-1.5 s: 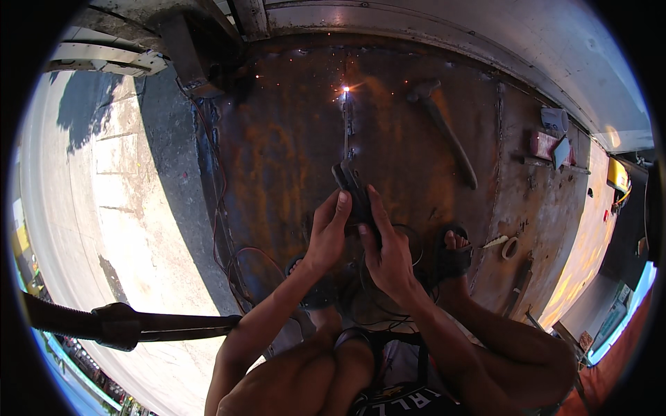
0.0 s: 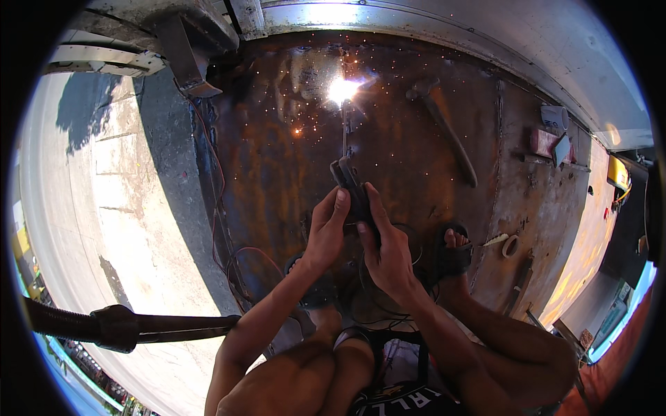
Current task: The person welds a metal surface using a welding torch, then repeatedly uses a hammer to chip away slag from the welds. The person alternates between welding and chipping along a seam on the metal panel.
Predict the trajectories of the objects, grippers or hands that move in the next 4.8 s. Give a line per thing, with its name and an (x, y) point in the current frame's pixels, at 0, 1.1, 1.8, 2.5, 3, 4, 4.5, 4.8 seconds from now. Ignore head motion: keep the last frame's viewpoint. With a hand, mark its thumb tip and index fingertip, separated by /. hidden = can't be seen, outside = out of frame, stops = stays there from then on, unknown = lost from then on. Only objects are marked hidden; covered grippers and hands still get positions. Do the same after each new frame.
black welding electrode holder with rod: (354, 196) (353, 195) (354, 197) (355, 196) (354, 196) (305, 219) (297, 209) (290, 213)
long-handled hammer: (445, 125) (445, 125) (445, 125) (445, 125) (445, 125) (445, 129) (410, 83) (382, 63)
left hand: (339, 190)/(362, 193) (340, 190)/(361, 194) (340, 192)/(362, 194) (340, 191)/(362, 194) (340, 191)/(361, 194) (287, 216)/(315, 212) (272, 204)/(302, 203) (265, 210)/(297, 209)
right hand: (361, 227)/(375, 184) (361, 226)/(374, 183) (362, 226)/(375, 184) (361, 226)/(374, 183) (361, 226)/(374, 184) (454, 152)/(461, 144) (413, 117)/(421, 111) (405, 95)/(413, 89)

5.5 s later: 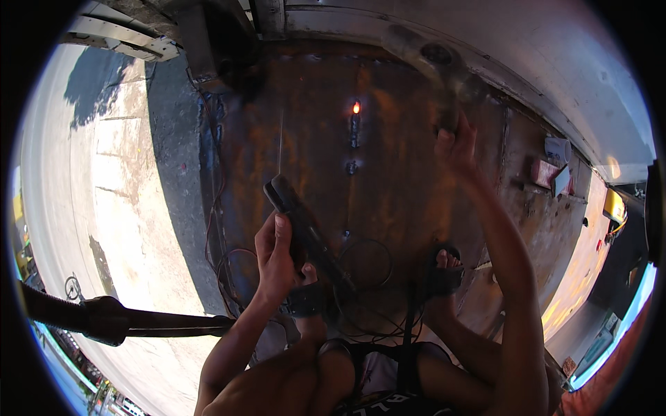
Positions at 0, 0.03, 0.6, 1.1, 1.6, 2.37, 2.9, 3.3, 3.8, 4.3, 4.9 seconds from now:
black welding electrode holder with rod: (300, 219) (302, 217) (292, 219) (285, 222) (277, 227) (277, 226) (287, 231) (344, 211) (357, 188) (358, 184) (358, 180)
long-handled hammer: (447, 96) (416, 103) (450, 91) (447, 81) (428, 87) (467, 113) (413, 105) (451, 144) (460, 150) stops
left hand: (277, 214)/(303, 218) (277, 212)/(305, 217) (264, 214)/(296, 213) (259, 216)/(287, 210) (247, 220)/(277, 216) (242, 219)/(273, 212) (261, 224)/(285, 220) (327, 199)/(351, 201) (342, 177)/(357, 184) (345, 173)/(360, 183) (344, 169)/(361, 179)
right hand: (424, 122)/(429, 112) (419, 122)/(427, 112) (434, 117)/(437, 112) (435, 125)/(428, 137) (426, 132)/(415, 150) (434, 139)/(428, 145) (417, 142)/(426, 144) (458, 168)/(471, 164) (371, 209)/(383, 176) (358, 211)/(379, 174) (362, 206)/(376, 172)

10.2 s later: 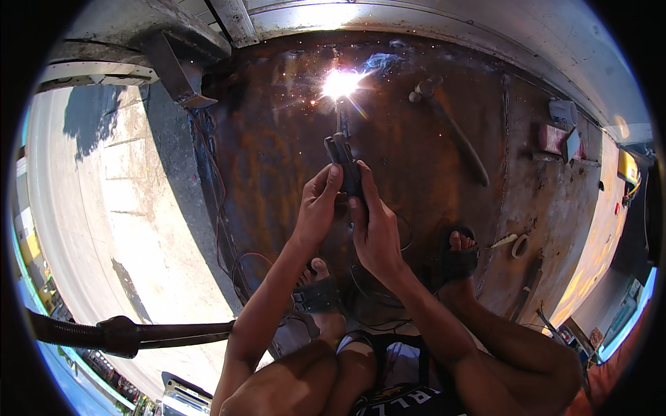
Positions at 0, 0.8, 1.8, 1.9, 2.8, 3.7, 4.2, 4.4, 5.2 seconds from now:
black welding electrode holder with rod: (350, 172) (349, 173) (309, 185) (295, 201) (289, 219) (279, 217) (287, 217) (286, 217) (304, 204)
long-handled hammer: (454, 126) (454, 126) (454, 126) (454, 126) (434, 104) (385, 89) (386, 84) (406, 27) (397, 72)
left hand: (335, 164)/(355, 171) (335, 165)/(355, 173) (283, 185)/(309, 179) (269, 200)/(299, 190) (261, 213)/(293, 209) (251, 215)/(281, 206) (259, 211)/(293, 206) (260, 215)/(291, 210) (277, 199)/(307, 199)
right hand: (353, 200)/(367, 162) (354, 200)/(367, 162) (329, 214)/(337, 164) (380, 174)/(391, 141) (441, 128)/(440, 133) (400, 89)/(412, 86) (396, 86)/(410, 83) (404, 60)/(408, 65) (403, 95)/(414, 88)

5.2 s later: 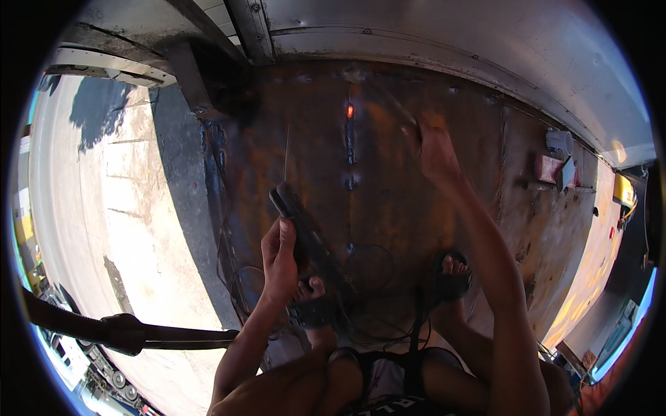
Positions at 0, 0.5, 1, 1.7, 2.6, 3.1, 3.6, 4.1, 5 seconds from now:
black welding electrode holder with rod: (304, 227) (310, 226) (305, 225) (342, 199) (359, 179) (349, 178) stops
long-handled hammer: (395, 106) (399, 109) (374, 115) (446, 143) stops
left hand: (279, 220)/(307, 221) (286, 220)/(314, 222) (283, 221)/(316, 224) (324, 184)/(346, 189) (348, 184)/(349, 176) (344, 187)/(346, 181) (344, 188)/(346, 178) stops
right hand: (400, 128)/(411, 120) (396, 125)/(408, 123) (387, 126)/(403, 124) (445, 152)/(460, 144) (360, 204)/(370, 164) (355, 199)/(364, 169) stops

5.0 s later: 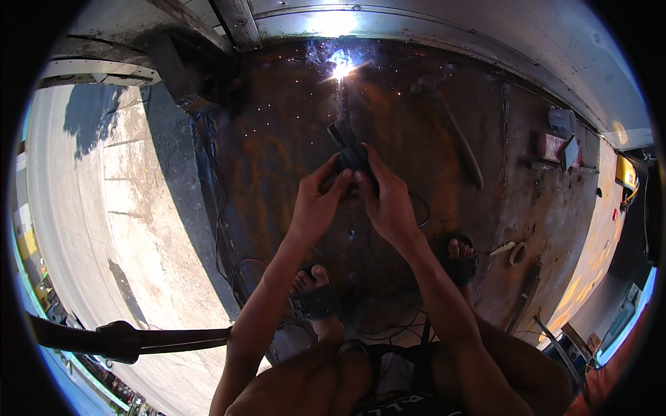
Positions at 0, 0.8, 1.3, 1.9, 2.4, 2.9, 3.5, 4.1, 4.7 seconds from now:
black welding electrode holder with rod: (353, 154) (353, 154) (353, 153) (353, 153) (353, 154) (354, 153) (354, 153) (354, 153) (324, 171)
left hand: (348, 172)/(346, 157) (349, 171)/(348, 156) (348, 171)/(347, 155) (348, 172)/(348, 155) (348, 172)/(347, 155) (349, 173)/(346, 154) (349, 173)/(345, 154) (349, 173)/(345, 155) (339, 170)/(332, 165)
right hand: (360, 176)/(367, 145) (362, 175)/(367, 145) (361, 175)/(368, 145) (361, 175)/(368, 144) (362, 173)/(368, 145) (362, 173)/(368, 144) (362, 173)/(367, 145) (362, 172)/(367, 145) (345, 195)/(355, 153)

